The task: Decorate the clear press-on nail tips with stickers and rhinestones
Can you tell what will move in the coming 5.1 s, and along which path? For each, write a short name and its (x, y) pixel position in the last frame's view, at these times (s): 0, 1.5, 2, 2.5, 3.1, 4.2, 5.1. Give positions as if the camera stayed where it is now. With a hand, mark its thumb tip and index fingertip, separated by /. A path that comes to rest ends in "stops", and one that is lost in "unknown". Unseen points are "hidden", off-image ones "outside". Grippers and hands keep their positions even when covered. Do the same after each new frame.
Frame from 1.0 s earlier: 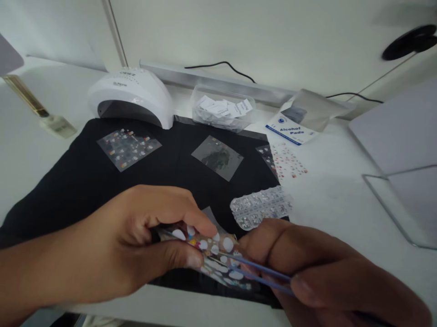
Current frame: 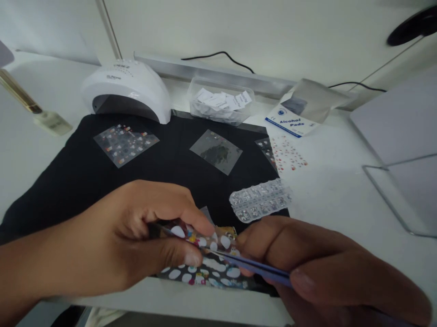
purple tweezers: hidden (293, 269) (290, 269) (293, 249) (291, 245) (280, 259) (275, 260)
clear sticker sheet with white ovals and cartoons: (206, 258) (199, 266) (198, 265) (199, 259) (201, 260) (195, 249) (189, 250)
small colorful cartoon sticker: (193, 239) (197, 248) (197, 248) (198, 242) (199, 241) (197, 238) (196, 230)
left hand: (208, 252)/(218, 249) (208, 235)/(225, 233) (206, 234)/(220, 233) (204, 224)/(220, 222) (205, 220)/(219, 220) (205, 220)/(216, 224) (204, 212)/(215, 215)

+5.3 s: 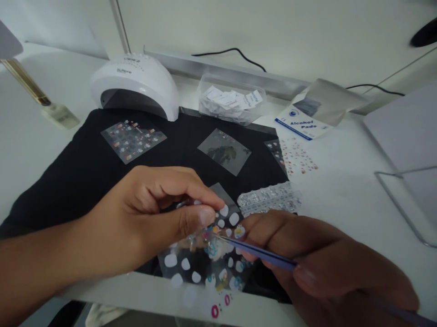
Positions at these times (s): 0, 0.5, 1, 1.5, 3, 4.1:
purple tweezers: (306, 272) (342, 270) (347, 255) (342, 257) (370, 244) (326, 230)
clear sticker sheet with white ovals and cartoons: (207, 254) (229, 216) (219, 219) (220, 219) (199, 182) (199, 182)
small colorful cartoon sticker: (210, 233) (219, 204) (211, 205) (219, 213) (253, 241) (233, 230)
left hand: (217, 216)/(233, 217) (227, 237)/(231, 167) (225, 226)/(209, 227) (226, 222)/(216, 226) (182, 173)/(187, 141) (220, 221)/(223, 231)

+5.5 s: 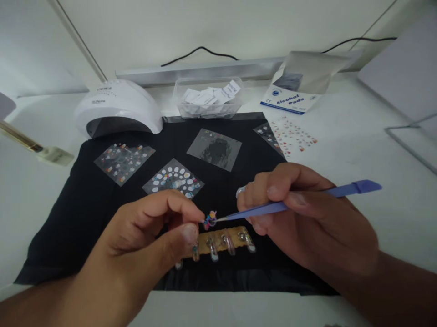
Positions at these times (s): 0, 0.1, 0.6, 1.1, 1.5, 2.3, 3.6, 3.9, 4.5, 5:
purple tweezers: (295, 203) (293, 204) (292, 203) (297, 208) (296, 211) (299, 211) (329, 227) (315, 234) (310, 235) (304, 232)
small colorful cartoon sticker: (210, 219) (209, 221) (211, 221) (209, 223) (205, 224) (209, 226) (207, 216) (202, 231) (200, 237) (197, 235)
left hand: (198, 223)/(203, 224) (199, 225)/(201, 225) (197, 221)/(199, 224) (204, 226)/(197, 223) (202, 224)/(192, 222) (194, 226)/(194, 213) (192, 217)/(191, 185) (199, 226)/(198, 220) (202, 234)/(196, 187) (201, 229)/(194, 187)
right hand: (286, 191)/(279, 199) (285, 190)/(277, 198) (286, 191)/(279, 198) (288, 195)/(281, 206) (280, 200)/(274, 209) (290, 201)/(280, 209) (322, 219)/(288, 222) (314, 231)/(283, 238) (301, 235)/(271, 241) (293, 232)/(266, 239)

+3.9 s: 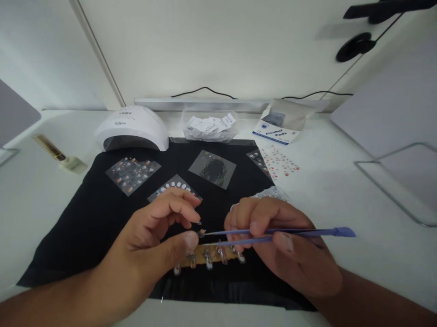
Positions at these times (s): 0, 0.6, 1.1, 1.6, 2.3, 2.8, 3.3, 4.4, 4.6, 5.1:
purple tweezers: (277, 235) (274, 237) (270, 234) (271, 225) (293, 218) (277, 225) (268, 227) (261, 240) (258, 239) (251, 234)
small colorful cartoon sticker: (201, 233) (200, 238) (198, 236) (202, 226) (209, 212) (206, 232) (204, 239) (190, 248) (190, 247) (187, 244)
left hand: (199, 231)/(198, 226) (201, 237)/(198, 199) (200, 234)/(197, 199) (193, 231)/(191, 191) (185, 237)/(194, 190) (191, 239)/(201, 196) (194, 246)/(203, 204) (166, 221)/(183, 198) (174, 232)/(181, 206) (184, 264)/(191, 223)
right hand: (277, 233)/(257, 238) (269, 237)/(250, 242) (264, 234)/(247, 239) (269, 220)/(253, 228) (293, 212)/(275, 214) (279, 222)/(260, 226) (270, 222)/(252, 229) (243, 232)/(233, 247) (235, 229)/(226, 242) (231, 229)/(224, 241)

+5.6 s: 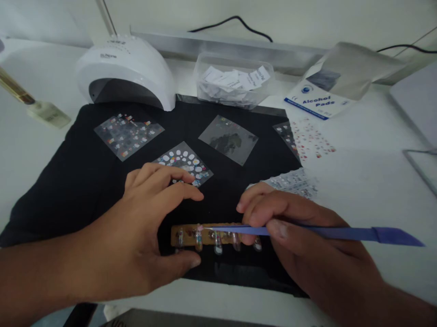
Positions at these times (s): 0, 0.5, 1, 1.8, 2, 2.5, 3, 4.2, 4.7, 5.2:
purple tweezers: (306, 233) (299, 231) (292, 229) (289, 231) (288, 231) (288, 232) (290, 232) (288, 233) (288, 233) (290, 236)
left hand: (189, 243)/(202, 203) (192, 239)/(197, 217) (195, 242)/(198, 226) (195, 230)/(199, 227) (193, 229)/(197, 228) (195, 227)/(198, 228) (192, 235)/(199, 232) (197, 239)/(208, 215) (198, 238)/(209, 214) (200, 237)/(211, 211)
right hand: (261, 217)/(251, 233) (256, 215)/(248, 227) (258, 213)/(250, 232) (252, 215)/(244, 231) (253, 216)/(246, 230) (251, 215)/(243, 229) (253, 215)/(245, 232) (257, 217)/(246, 228) (258, 219)/(247, 234) (254, 225)/(245, 237)

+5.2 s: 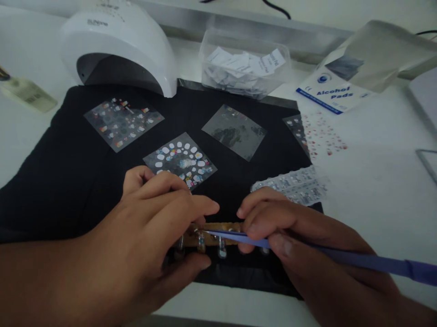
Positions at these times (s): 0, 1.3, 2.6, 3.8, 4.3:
purple tweezers: (311, 251) (315, 258) (314, 273) hidden (307, 295)
left hand: (201, 241)/(216, 214) (194, 236)/(210, 218) stops
right hand: (265, 232)/(255, 246) (269, 235)/(255, 249) (272, 248)/(257, 264) unknown

